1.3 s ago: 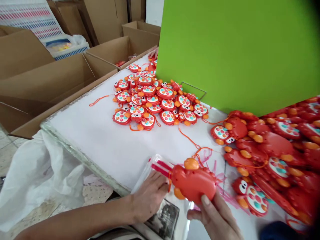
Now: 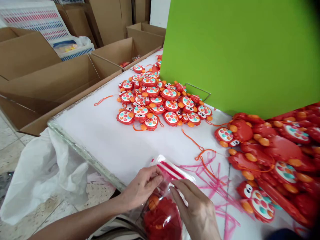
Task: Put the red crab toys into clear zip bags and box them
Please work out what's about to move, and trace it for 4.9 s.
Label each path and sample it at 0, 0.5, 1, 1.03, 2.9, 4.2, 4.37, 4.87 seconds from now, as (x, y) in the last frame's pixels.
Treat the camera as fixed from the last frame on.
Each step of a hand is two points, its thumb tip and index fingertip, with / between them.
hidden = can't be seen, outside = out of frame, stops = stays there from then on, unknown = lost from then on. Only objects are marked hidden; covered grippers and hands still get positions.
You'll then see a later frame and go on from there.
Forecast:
red crab toy: (161, 217) (163, 218) (168, 214) (168, 214) hidden hidden hidden hidden
clear plastic bag: (162, 210) (162, 209) (167, 202) (168, 202) hidden hidden hidden hidden
red crab toy: (205, 111) (205, 111) (205, 111) (205, 111) hidden (184, 164) (193, 168) (211, 200)
left hand: (167, 176)/(167, 183) (163, 182)/(166, 191) (158, 179)/(160, 182) (158, 179)/(160, 182) (176, 195)/(176, 188) (178, 164)/(176, 162) (183, 174)/(184, 174) (173, 197)/(175, 198)
right hand: (175, 188)/(170, 188) (175, 177)/(172, 179) (242, 205)/(246, 205) (236, 203)/(239, 201) unknown

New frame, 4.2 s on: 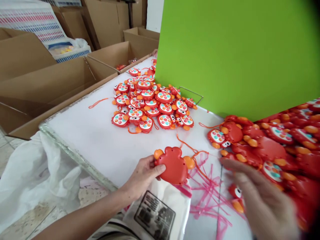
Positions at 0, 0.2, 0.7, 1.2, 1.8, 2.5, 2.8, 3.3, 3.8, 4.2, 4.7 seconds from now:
red crab toy: (174, 166) (183, 170) (199, 199) (196, 195) (171, 195) (154, 220) (155, 221) (156, 212) (162, 210) (167, 219) (168, 221)
clear plastic bag: (160, 209) (160, 209) (160, 209) (161, 207) (153, 210) (156, 213) (156, 214) (155, 206) (160, 206) (165, 214) (168, 216)
left hand: (169, 165)/(168, 164) (175, 176)/(176, 175) (166, 199)/(168, 200) (168, 200)/(170, 200) (156, 176)/(160, 181) (163, 182)/(164, 189) (159, 186)/(162, 194) (152, 178)/(153, 183) (153, 178)/(153, 180) (151, 181)/(146, 189) (152, 181)/(143, 185)
right hand: (224, 171)/(225, 159) (189, 179)/(185, 173) (205, 211)/(206, 200) (204, 209)/(197, 197) (187, 200)/(190, 181) (168, 190)/(166, 183) (163, 180)/(158, 182) (239, 210)/(242, 217) (182, 194)/(184, 200) (209, 212)/(199, 207) outside

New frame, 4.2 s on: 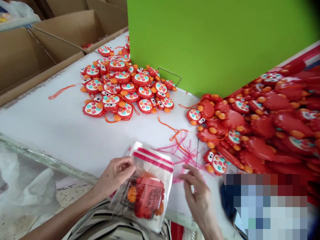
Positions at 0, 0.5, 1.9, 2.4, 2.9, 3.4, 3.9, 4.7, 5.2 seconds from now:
red crab toy: (147, 195) (148, 196) (144, 195) (90, 151) outside hidden hidden hidden hidden
clear plastic bag: (145, 191) (147, 192) (141, 193) (86, 150) outside hidden hidden hidden hidden
red crab toy: (145, 105) (145, 105) (145, 105) (145, 105) (144, 105) (150, 104) (175, 158) (163, 164) (158, 173)
clear plastic bag: hidden hidden hidden (130, 185) (130, 185) (130, 185) (130, 185) (142, 189) (135, 190)
left hand: (134, 166)/(128, 174) (135, 166)/(126, 172) (133, 170)/(134, 169) (57, 139)/(56, 137) (115, 147)/(119, 138) (153, 181)/(155, 173) (148, 177)/(159, 167) (149, 179)/(151, 183) (131, 158)/(132, 161)
right hand: (187, 180)/(179, 178) (243, 211)/(254, 205) (164, 180)/(161, 181) (143, 158)/(141, 156) (145, 114)/(143, 103) (148, 108)/(150, 97) (179, 162)/(178, 150) (166, 173)/(171, 156) (164, 179)/(168, 161)

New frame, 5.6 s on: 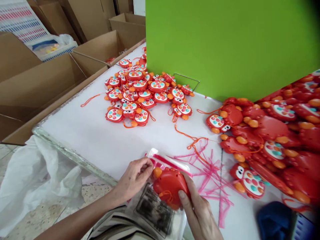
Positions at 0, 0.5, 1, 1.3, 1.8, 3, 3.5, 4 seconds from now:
red crab toy: (171, 187) (155, 208) (151, 211) (151, 210) (153, 197) hidden hidden hidden
clear plastic bag: (157, 203) (154, 201) (146, 204) (145, 202) (148, 192) hidden hidden hidden
red crab toy: (184, 109) (184, 109) (184, 109) (184, 109) (184, 109) (184, 109) (184, 111) (209, 107)
left hand: (155, 167)/(154, 173) (155, 167)/(155, 175) (156, 174)/(164, 179) (153, 173)/(159, 179) (147, 167)/(148, 170) unknown
right hand: (182, 193)/(182, 172) (167, 190)/(161, 191) (159, 175)/(154, 170) (164, 169)/(161, 170) unknown

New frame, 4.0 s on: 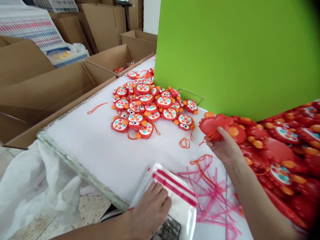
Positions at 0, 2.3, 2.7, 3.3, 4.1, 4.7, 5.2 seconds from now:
red crab toy: (215, 127) hidden (202, 211) (181, 202) outside (162, 239) (166, 230)
clear plastic bag: (170, 210) (165, 215) (165, 222) (163, 226) (163, 234) (162, 231) (167, 223)
left hand: (167, 210)/(170, 206) (166, 201)/(174, 199) (166, 203)/(169, 205) (150, 187)/(155, 185) (162, 184)/(160, 191) (159, 192)/(163, 200) (156, 188)/(157, 192)

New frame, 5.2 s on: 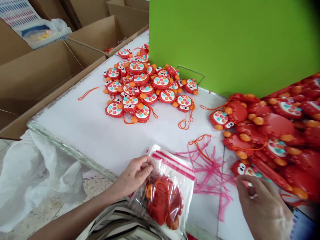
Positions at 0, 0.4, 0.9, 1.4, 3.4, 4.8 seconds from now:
red crab toy: (165, 201) (164, 201) (161, 192) (9, 50) hidden hidden
clear plastic bag: (165, 195) (163, 195) (158, 192) (11, 51) hidden hidden
red crab toy: (142, 112) (142, 112) (142, 112) (140, 114) hidden (160, 205)
clear plastic bag: hidden hidden hidden (159, 190) (164, 195) (160, 196)
left hand: (154, 167)/(155, 171) (154, 167)/(155, 170) (143, 166)/(135, 170) (146, 173)/(152, 171) (167, 183)/(167, 183) (159, 159)/(157, 165)
right hand: (238, 180)/(237, 179) (181, 178)/(182, 179) (195, 176)/(189, 179) (139, 124)/(144, 104) unknown

